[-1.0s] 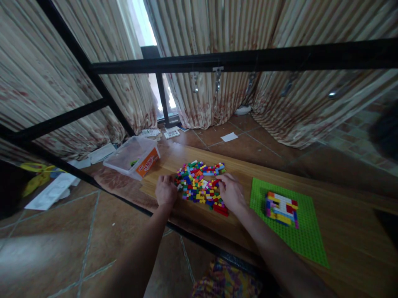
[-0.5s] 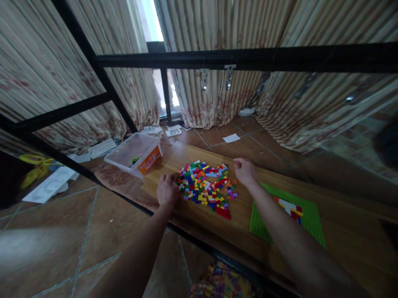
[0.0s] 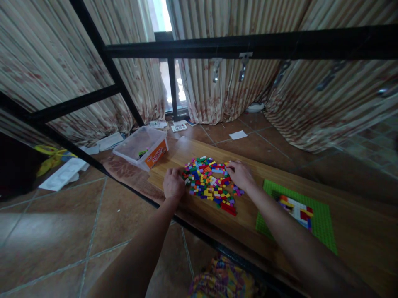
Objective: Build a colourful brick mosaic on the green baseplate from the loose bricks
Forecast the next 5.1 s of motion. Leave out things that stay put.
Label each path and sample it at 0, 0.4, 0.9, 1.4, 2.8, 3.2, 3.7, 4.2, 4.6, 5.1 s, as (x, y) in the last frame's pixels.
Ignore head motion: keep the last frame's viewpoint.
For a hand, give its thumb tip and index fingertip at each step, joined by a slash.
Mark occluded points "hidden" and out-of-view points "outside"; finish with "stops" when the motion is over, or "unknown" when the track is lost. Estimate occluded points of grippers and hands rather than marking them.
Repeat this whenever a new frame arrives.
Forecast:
small orange brick: hidden hidden hidden hidden hidden (210, 170) (229, 190) (288, 201) (288, 204) (285, 203)
long red brick: hidden hidden hidden (236, 189) hidden hidden hidden (243, 206) stops
right hand: (228, 168)/(225, 169) (232, 181)/(228, 180) (231, 191)/(226, 186) (238, 193)/(232, 189) (224, 182)/(216, 181) (208, 170)/(211, 170) (232, 192)/(230, 192) (289, 204)/(288, 200) stops

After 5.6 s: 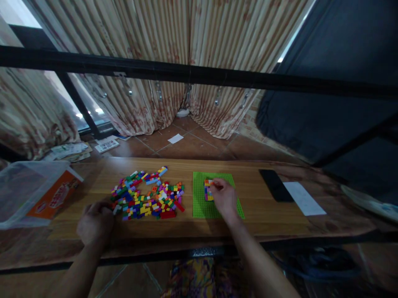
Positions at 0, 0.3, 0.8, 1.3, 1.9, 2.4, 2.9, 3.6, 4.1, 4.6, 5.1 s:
small orange brick: (210, 185) (240, 175) (210, 186) stops
long red brick: (169, 214) (169, 214) (169, 214) (169, 214) (169, 214) (169, 214) (169, 214) (169, 214) (168, 216) (204, 206) (227, 191)
right hand: (215, 183)/(214, 180) (234, 176)/(237, 176) (211, 187)/(211, 186) (210, 187)/(212, 188) (215, 185)/(218, 185) (215, 185)/(222, 179) unknown

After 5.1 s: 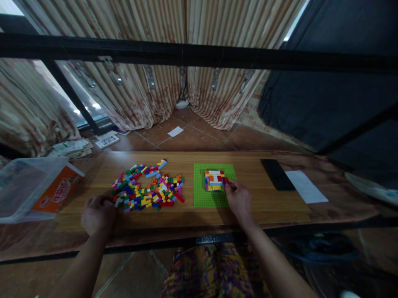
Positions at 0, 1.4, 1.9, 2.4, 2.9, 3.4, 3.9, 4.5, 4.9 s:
long red brick: (180, 197) (180, 197) (180, 197) (180, 197) (180, 197) (180, 197) (180, 198) (206, 184) (205, 183)
right hand: (228, 184)/(227, 181) (225, 178)/(224, 180) (223, 177)/(223, 180) (222, 178)/(221, 180) (227, 178)/(225, 183) (192, 206)/(189, 206) (184, 201)/(180, 197) (210, 187)/(207, 185) (208, 184)/(206, 185)

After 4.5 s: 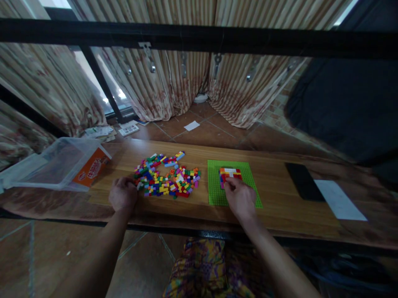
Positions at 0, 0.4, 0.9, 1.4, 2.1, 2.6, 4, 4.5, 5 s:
long light blue brick: (180, 156) (180, 156) (180, 156) (180, 156) (180, 156) (180, 156) (179, 158) (191, 164) (204, 192)
small yellow brick: (179, 153) (179, 153) (179, 153) (179, 153) (179, 153) (179, 153) hidden (188, 166) (200, 191)
left hand: (129, 183)/(134, 182) (129, 183)/(134, 183) (129, 184)/(134, 183) (129, 184)/(134, 182) (129, 184)/(134, 183) (129, 184)/(135, 183) (128, 184)/(134, 184) (128, 184)/(134, 183) (124, 182)/(122, 179)
right hand: (228, 183)/(225, 182) (225, 181)/(223, 182) (224, 181)/(223, 181) (224, 180)/(223, 182) (226, 179)/(224, 183) (224, 179)/(223, 183) (181, 160)/(177, 163) (190, 162)/(188, 163) (201, 182)/(198, 185)

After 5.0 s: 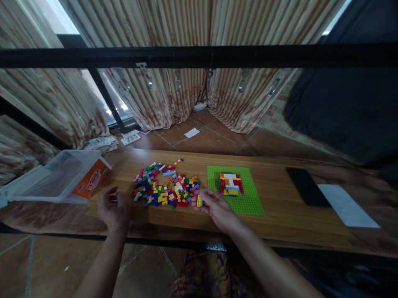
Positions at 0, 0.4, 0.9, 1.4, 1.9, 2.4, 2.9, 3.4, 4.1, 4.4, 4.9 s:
long light blue brick: (202, 201) (209, 217) (234, 227) (245, 185) (240, 183) (240, 182) (239, 183) (240, 183) (239, 183) (239, 185) (239, 186)
small yellow brick: (199, 200) (209, 222) (232, 231) (193, 207) hidden hidden hidden hidden hidden hidden hidden
left hand: (123, 193)/(122, 189) (209, 227)/(207, 223) (232, 229)/(229, 230) (193, 203)/(189, 202) (180, 202)/(177, 200) stops
right hand: (199, 191)/(196, 194) (209, 218)/(204, 223) (236, 223)/(229, 228) (247, 185)/(245, 182) (242, 185)/(240, 183) (242, 185)/(239, 183) (242, 186)/(238, 184) (242, 185)/(236, 186) (240, 187)/(236, 184) (244, 187)/(238, 183) (247, 185)/(243, 181)

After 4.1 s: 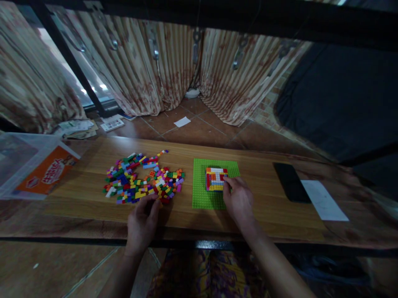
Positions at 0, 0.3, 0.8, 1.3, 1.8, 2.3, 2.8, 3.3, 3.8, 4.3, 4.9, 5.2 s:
long light blue brick: (150, 166) (150, 166) (150, 166) (150, 166) (150, 166) (150, 166) (150, 166) (150, 166) (149, 165) (158, 194) (174, 216) (173, 214)
left hand: (159, 202)/(157, 198) (159, 201)/(157, 198) (159, 202)/(157, 199) (160, 202)/(157, 198) (160, 203)/(158, 199) (185, 193)/(186, 187) (150, 183)/(154, 182) (149, 169)/(150, 166) (145, 171)/(148, 168) (162, 199)/(164, 193) (179, 221)/(182, 226) (178, 218)/(181, 223)
right hand: (227, 183)/(223, 180) (231, 184)/(225, 179) (233, 182)/(230, 177) (225, 178)/(225, 178) (224, 179)/(225, 178) (230, 175)/(229, 183) (238, 184)/(234, 187) (236, 183)/(234, 187) (236, 185)/(234, 186) (220, 194)/(218, 191) (180, 210)/(176, 218) (178, 208)/(175, 216)

